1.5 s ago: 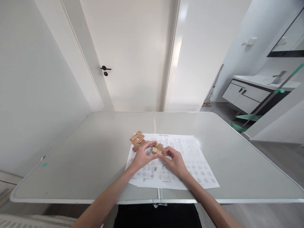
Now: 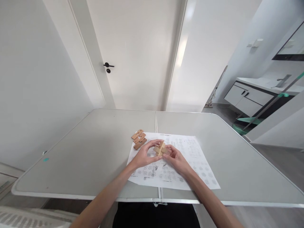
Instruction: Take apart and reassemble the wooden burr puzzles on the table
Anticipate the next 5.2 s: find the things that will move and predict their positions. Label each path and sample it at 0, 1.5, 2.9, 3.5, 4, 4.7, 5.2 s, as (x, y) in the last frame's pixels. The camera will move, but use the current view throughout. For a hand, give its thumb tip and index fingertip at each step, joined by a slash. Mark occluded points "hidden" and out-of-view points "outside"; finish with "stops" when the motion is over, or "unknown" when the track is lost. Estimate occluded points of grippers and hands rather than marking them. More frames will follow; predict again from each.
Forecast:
pale notched wooden block: (164, 150) (164, 150) (167, 152) (164, 151) (155, 152) (149, 148) (149, 148)
pale notched wooden block: (161, 149) (157, 146) (163, 150) (158, 150) (153, 148) (145, 146) (145, 146)
pale notched wooden block: (158, 150) (153, 144) (154, 154) (154, 153) (149, 149) (142, 145) (142, 145)
left hand: (163, 158)/(163, 141) (152, 140)/(157, 143) (155, 146)/(155, 147) (163, 160)/(162, 145) (158, 155)/(162, 147) (132, 138)/(131, 132) (129, 139)/(129, 135)
right hand: (164, 154)/(164, 149) (161, 154)/(163, 146) (169, 146)/(167, 146) (169, 150)/(166, 147) (167, 150)/(164, 149) stops

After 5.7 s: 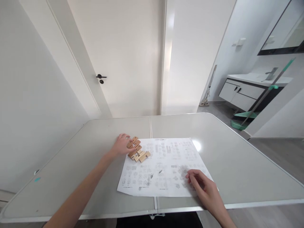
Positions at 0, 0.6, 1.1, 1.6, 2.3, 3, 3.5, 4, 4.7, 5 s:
dark notched wooden slat: (133, 141) (136, 139) (136, 140) (138, 139) (139, 139) (139, 138) (138, 140) (148, 141) (168, 142) (172, 140)
dark slotted wooden slat: (135, 144) (137, 143) (137, 143) (138, 142) (139, 143) (138, 141) (137, 142) (145, 148) (159, 157) (164, 156)
dark notched wooden slat: (135, 151) (135, 151) (135, 151) (137, 147) (137, 147) (137, 146) (135, 144) (144, 149) (162, 159) (166, 159)
right hand: (191, 174)/(188, 177) (191, 174)/(188, 177) (189, 175)/(187, 177) (190, 175)/(187, 178) (189, 175)/(186, 178) (190, 174)/(187, 177) (190, 174)/(186, 177) (181, 169)/(178, 171) (170, 141)/(168, 144) (174, 139)/(171, 143)

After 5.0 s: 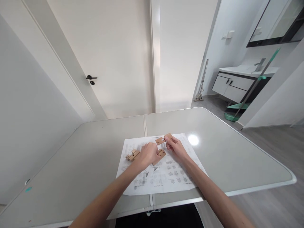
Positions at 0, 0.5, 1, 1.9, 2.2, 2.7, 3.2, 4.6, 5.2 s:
dark notched wooden slat: (163, 139) (166, 139) (163, 141) (159, 145) (160, 147) (157, 145) (155, 144) (156, 148) (157, 148)
dark slotted wooden slat: (158, 155) (161, 157) (156, 142) (151, 142) (153, 144) (151, 141) (155, 143) (148, 141) (149, 140)
dark notched wooden slat: (159, 158) (162, 164) (162, 164) (162, 164) (162, 164) (162, 164) (162, 164) (163, 165) (163, 162)
left hand: (161, 156)/(157, 161) (159, 157)/(154, 159) (155, 143)/(157, 143) (153, 146)/(151, 139) (155, 147)/(154, 140) (151, 146)/(153, 139) (154, 148)/(157, 140) (147, 141)/(150, 140) (148, 142)/(151, 139)
right hand: (166, 137)/(165, 141) (167, 137)/(167, 141) (163, 141)/(163, 143) (160, 143)/(163, 147) (158, 145)/(163, 149) (157, 145)/(158, 148) (156, 146)/(158, 150) (167, 163)/(163, 159) (166, 163)/(170, 163)

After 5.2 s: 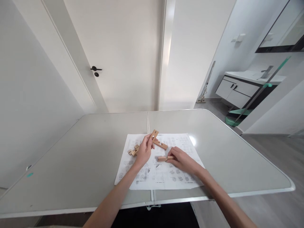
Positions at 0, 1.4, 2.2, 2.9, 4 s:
dark slotted wooden slat: (153, 136) (153, 136) (156, 137) (159, 139) (160, 140)
dark notched wooden slat: (165, 158) (161, 146) stops
left hand: (152, 138)/(155, 135) (151, 142)/(153, 134) (154, 143)/(156, 135) (157, 146)/(161, 136) (158, 147)/(162, 136)
right hand: (168, 160)/(172, 160) (160, 144)/(161, 149) (160, 144)/(160, 150) (159, 143)/(159, 148) (160, 144)/(159, 147)

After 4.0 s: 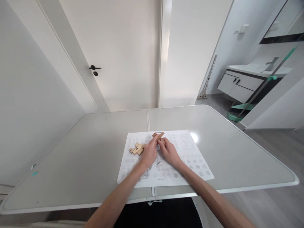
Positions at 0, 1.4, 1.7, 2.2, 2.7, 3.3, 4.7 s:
dark notched wooden slat: (157, 138) (154, 140) (155, 141) (157, 146) (158, 148) stops
dark slotted wooden slat: (160, 137) (152, 137) (153, 138) (155, 141) (156, 144) stops
left hand: (158, 144)/(161, 133) (148, 134)/(153, 136) (149, 134)/(154, 136) (153, 137)/(157, 138) (154, 138)/(158, 139) (154, 138)/(158, 139) (154, 138)/(157, 141)
right hand: (160, 141)/(159, 145) (162, 143)/(163, 142) (166, 138)/(165, 139) (165, 136)/(162, 136) (165, 137)/(164, 137) (164, 137)/(161, 138) (165, 138)/(166, 142)

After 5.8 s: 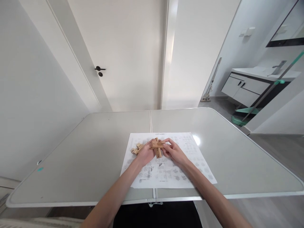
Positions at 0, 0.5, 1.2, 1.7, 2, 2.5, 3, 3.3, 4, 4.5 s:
dark notched wooden slat: (158, 151) (158, 151) (157, 151) (158, 148) (172, 131) (179, 135) stops
dark slotted wooden slat: (156, 148) (157, 148) (157, 148) (158, 145) (173, 132) (180, 136) stops
dark notched wooden slat: (159, 145) (157, 146) (156, 147) (156, 145) (173, 131) (182, 135) stops
pale notched wooden block: (138, 151) (138, 151) (138, 151) (138, 151) (138, 151) (138, 151) (142, 154) (146, 156) (157, 149) (156, 147)
pale notched wooden block: (136, 150) (136, 150) (136, 150) (136, 150) (136, 150) (136, 150) (142, 152) (146, 155) (148, 154) hidden
pale notched wooden block: (134, 148) (134, 148) (134, 148) (134, 148) (134, 148) (136, 147) (140, 150) (143, 155) (144, 147) (153, 146)
left hand: (157, 141)/(158, 144) (156, 141)/(156, 144) (154, 140)/(158, 143) (155, 137)/(161, 140) (141, 140)/(141, 139) (134, 143)/(137, 143) (140, 156)/(139, 147) (145, 166)/(145, 149) (147, 154)/(144, 142) (155, 155)/(155, 141)
right hand: (163, 144)/(163, 146) (162, 146)/(163, 148) (162, 148)/(164, 150) (162, 146)/(164, 152) (174, 135)/(174, 138) (178, 135)/(180, 138) (161, 144)/(162, 147) (153, 161)/(153, 148) (154, 158)/(155, 145) (155, 154)/(158, 141)

